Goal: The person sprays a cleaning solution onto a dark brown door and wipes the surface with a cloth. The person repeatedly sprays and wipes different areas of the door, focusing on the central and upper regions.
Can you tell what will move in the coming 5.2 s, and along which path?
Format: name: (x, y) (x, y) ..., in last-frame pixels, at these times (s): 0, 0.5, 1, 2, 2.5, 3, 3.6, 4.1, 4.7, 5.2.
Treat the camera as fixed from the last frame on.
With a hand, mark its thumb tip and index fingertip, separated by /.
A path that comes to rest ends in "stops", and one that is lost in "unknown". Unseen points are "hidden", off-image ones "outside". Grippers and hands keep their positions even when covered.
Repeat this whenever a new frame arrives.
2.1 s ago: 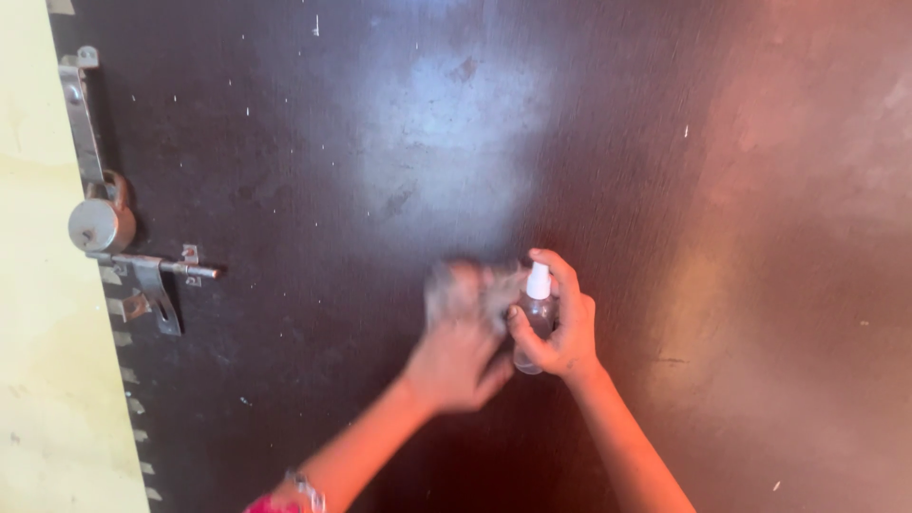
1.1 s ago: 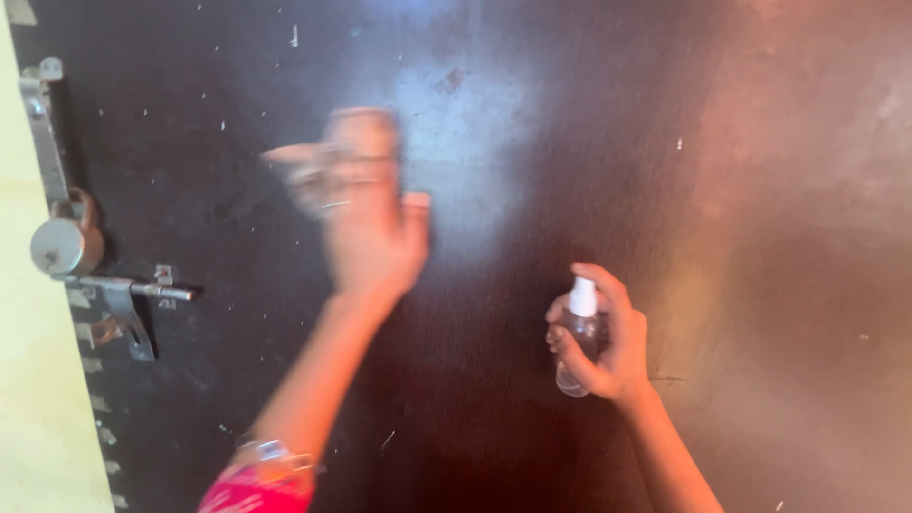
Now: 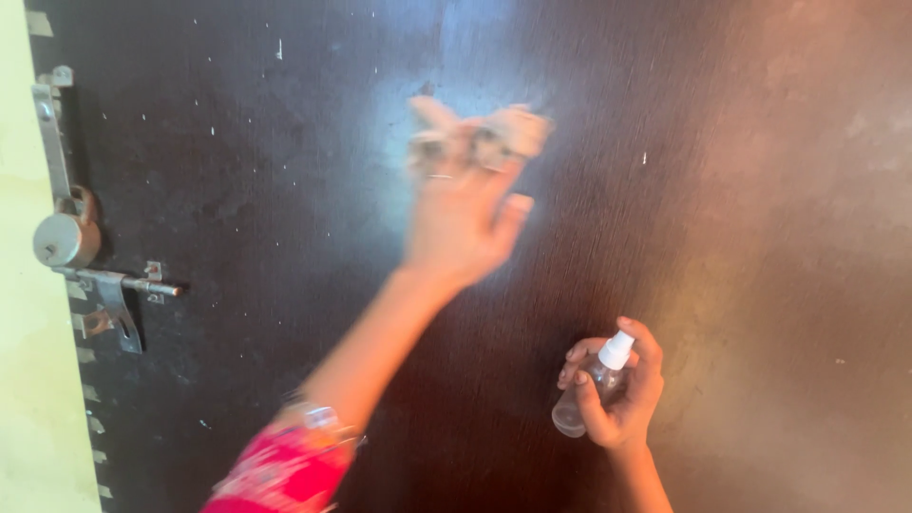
small clear spray bottle with white nozzle: (594, 386) (610, 396) (666, 400) (755, 413) (688, 394) (668, 388) (617, 392) (594, 387) (555, 327) (526, 322)
grey and pink cleaning cloth: (477, 140) (478, 192) (554, 240) (677, 374) (580, 354) (508, 325) (527, 355) (441, 317) (460, 326) (373, 309)
left hand: (522, 205)/(515, 155) (525, 240)/(520, 198) (565, 290)/(572, 249) (680, 445)/(703, 414) (615, 408)/(623, 355) (545, 374)/(528, 314) (564, 404)/(557, 344) (498, 358)/(476, 305) (498, 360)/(481, 307) (419, 317)/(391, 261)
right hand: (583, 367)/(623, 320) (601, 379)/(644, 334) (661, 375)/(725, 329) (752, 385)/(826, 340) (685, 366)/(742, 318) (663, 361)/(722, 317) (601, 370)/(643, 324) (578, 371)/(608, 316) (532, 313)/(550, 250) (502, 312)/(516, 250)

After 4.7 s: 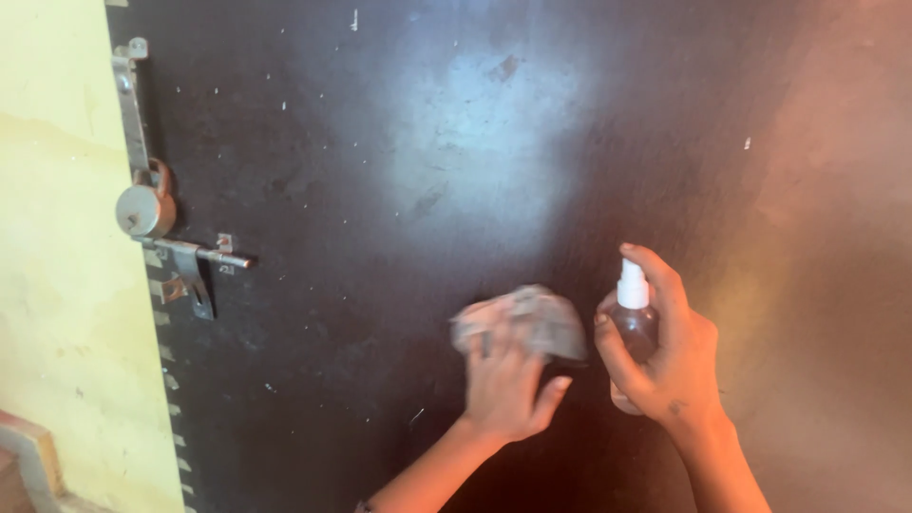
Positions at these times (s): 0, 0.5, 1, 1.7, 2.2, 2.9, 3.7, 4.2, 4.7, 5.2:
small clear spray bottle with white nozzle: (633, 333) (599, 326) (546, 322) (438, 323) (427, 332) (419, 332) (432, 350) (455, 341) (477, 330) (528, 319)
grey and pink cleaning cloth: (522, 323) (435, 302) (380, 300) (415, 249) (321, 258) (265, 244) (338, 298) (348, 344) (371, 326) (386, 337)
left hand: (562, 361)/(545, 305) (482, 313)/(455, 254) (449, 324)/(409, 265) (438, 305)/(436, 257) (378, 270)/(344, 226) (372, 253)/(301, 209) (385, 337)/(379, 286) (391, 384)/(375, 342) (421, 374)/(406, 316) (443, 382)/(418, 318)
right hand: (605, 316)/(631, 249) (572, 313)/(591, 248) (518, 311)/(532, 246) (423, 323)/(413, 265) (413, 336)/(400, 276) (406, 332)/(389, 274) (422, 351)/(402, 297) (442, 343)/(428, 285) (458, 336)/(453, 274) (515, 302)/(539, 249)

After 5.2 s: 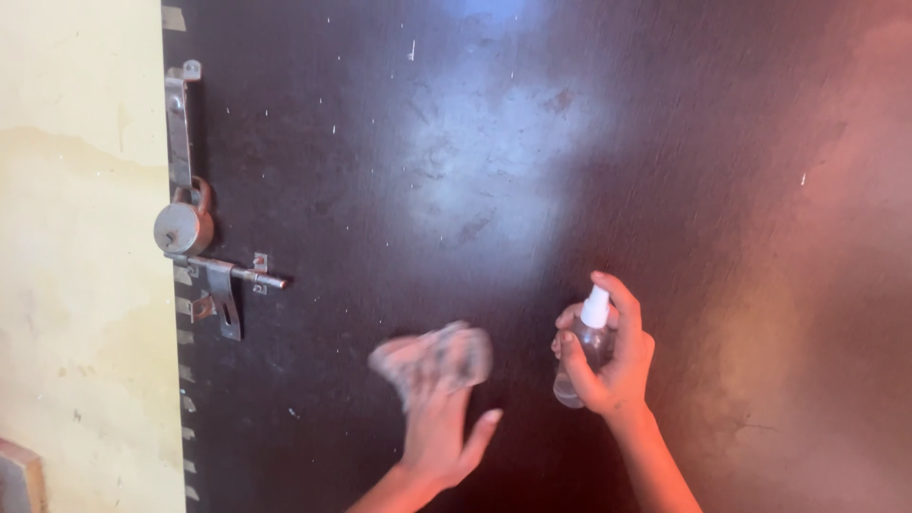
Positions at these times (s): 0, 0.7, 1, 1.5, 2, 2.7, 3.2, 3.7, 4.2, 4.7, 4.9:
small clear spray bottle with white nozzle: (586, 346) (580, 365) (583, 360) (656, 383) (676, 422) (707, 451) (768, 457) (848, 461) (904, 473) outside outside
grey and pink cleaning cloth: (435, 361) (466, 255) (442, 336) (481, 353) (447, 314) (611, 395) (633, 416) (652, 427) (699, 412) (756, 390) outside
left hand: (492, 407)/(467, 342) (510, 309)/(497, 260) (513, 373)/(469, 304) (544, 398)/(513, 333) (520, 345)/(476, 286) (646, 446)/(648, 399) (688, 466)/(665, 398) (715, 491)/(685, 455) (750, 474)/(735, 424) (837, 444)/(825, 387) outside
right hand: (570, 328)/(597, 278) (563, 353)/(578, 298) (570, 348)/(600, 296) (649, 371)/(689, 317) (667, 414)/(725, 365) (700, 442)/(735, 381) (764, 439)/(821, 381) (858, 438)/outside outside outside outside

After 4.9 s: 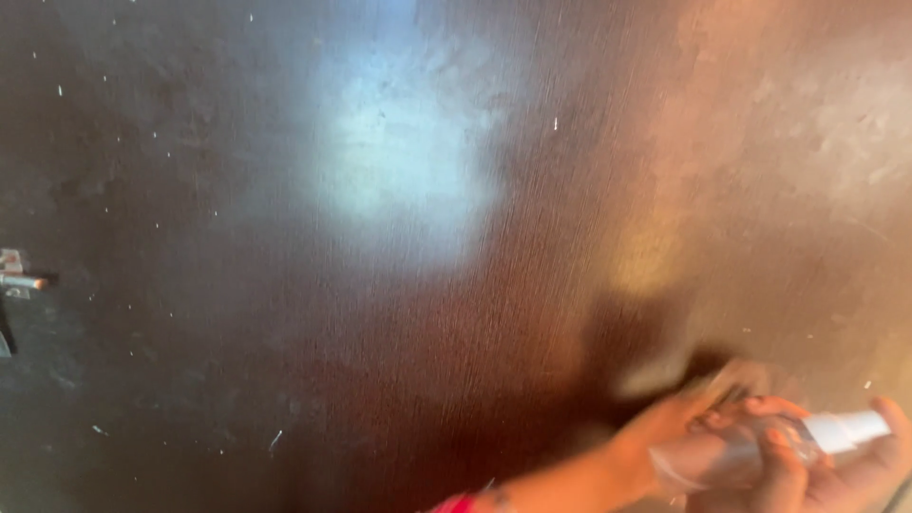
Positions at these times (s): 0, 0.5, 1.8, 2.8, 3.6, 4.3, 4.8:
small clear spray bottle with white nozzle: (762, 450) (778, 450) (676, 428) (595, 433) (657, 447) (565, 437) (504, 425)
grey and pink cleaning cloth: (727, 388) (784, 387) (617, 170) (424, 269) (597, 311) (488, 392) (422, 346)
left hand: (759, 448)/(764, 424) (789, 418)/(814, 391) (670, 250)/(667, 213) (450, 336)/(451, 299) (610, 399)/(623, 345) (492, 473)/(501, 424) (434, 426)/(441, 379)
right hand: (768, 429)/(861, 415) (785, 432)/(886, 421) (672, 408)/(757, 374) (593, 408)/(656, 359) (657, 416)/(738, 394) (557, 411)/(615, 364) (489, 408)/(527, 354)

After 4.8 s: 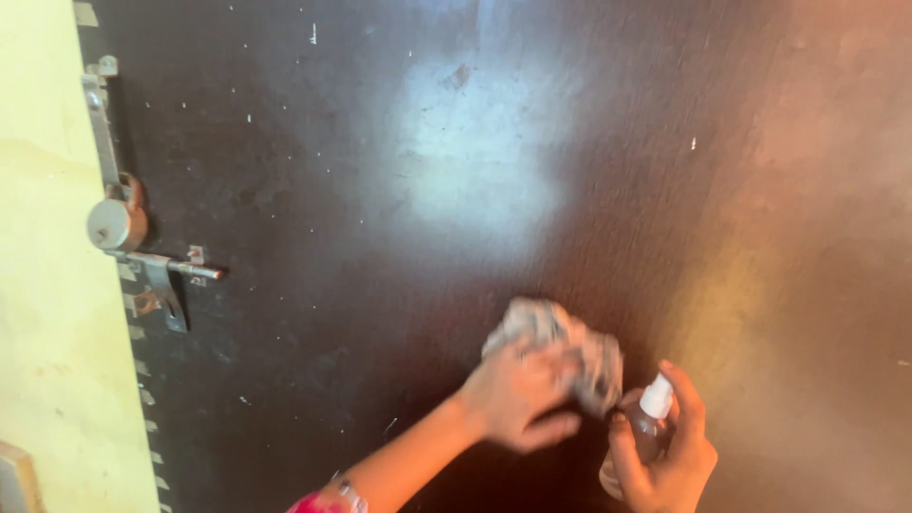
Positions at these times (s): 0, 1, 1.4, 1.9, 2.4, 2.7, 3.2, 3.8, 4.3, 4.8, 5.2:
small clear spray bottle with white nozzle: (641, 433) (528, 307) (516, 298) (501, 294) (501, 301) (502, 307) (539, 332) (587, 354) (509, 368) (426, 341) (367, 304)
grey and pink cleaning cloth: (556, 349) (527, 197) (285, 195) (271, 244) (325, 328) (387, 262) (380, 273) (500, 336) (493, 410) (492, 418) (510, 283)
left hand: (568, 425)/(574, 383) (537, 259)/(533, 213) (349, 229)/(338, 187) (312, 288)/(299, 234) (369, 361)/(364, 331) (425, 319)/(421, 279) (426, 328)/(422, 280) (523, 391)/(532, 347) (510, 422)/(519, 376) (436, 368)/(447, 360) (381, 318)/(374, 234)
right hand: (623, 415)/(668, 366) (513, 320)/(506, 242) (500, 297)/(498, 234) (491, 282)/(504, 222) (492, 287)/(517, 229) (494, 299)/(518, 239) (532, 318)/(570, 265) (581, 340)/(626, 284) (496, 368)/(554, 287) (493, 398)/(473, 343) (510, 311)/(501, 281)

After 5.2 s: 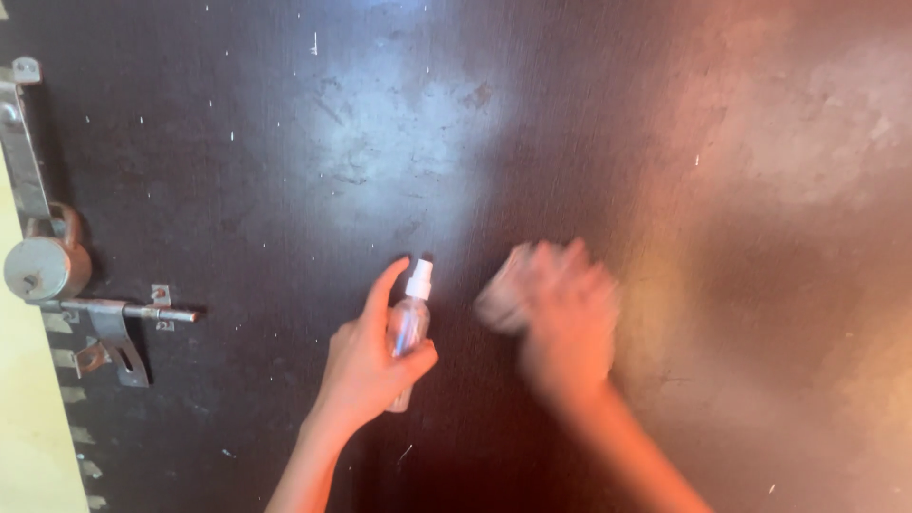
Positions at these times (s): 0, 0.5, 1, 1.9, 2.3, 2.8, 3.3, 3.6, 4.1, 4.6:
small clear spray bottle with white nozzle: (408, 333) (412, 362) (414, 351) (402, 351) (394, 352) (326, 341) (331, 337) (338, 339) (365, 341) (347, 334)
grey and pink cleaning cloth: (534, 289) (611, 245) (593, 239) (496, 435) (531, 285) (547, 331) (592, 338) (440, 369) (663, 376) (445, 335)
left hand: (425, 345)/(402, 257) (440, 367)/(441, 289) (426, 351)/(441, 278) (420, 343)/(422, 290) (416, 343)/(418, 287) (358, 328)/(347, 272) (360, 329)/(345, 273) (362, 325)/(347, 273) (387, 331)/(382, 277) (373, 329)/(359, 271)
right hand: (535, 316)/(528, 289) (552, 261)/(586, 215) (527, 282)/(547, 228) (474, 493)/(464, 434) (469, 322)/(500, 269) (471, 334)/(544, 306) (512, 329)/(588, 306) (401, 424)/(403, 364) (594, 371)/(659, 346) (399, 381)/(414, 321)

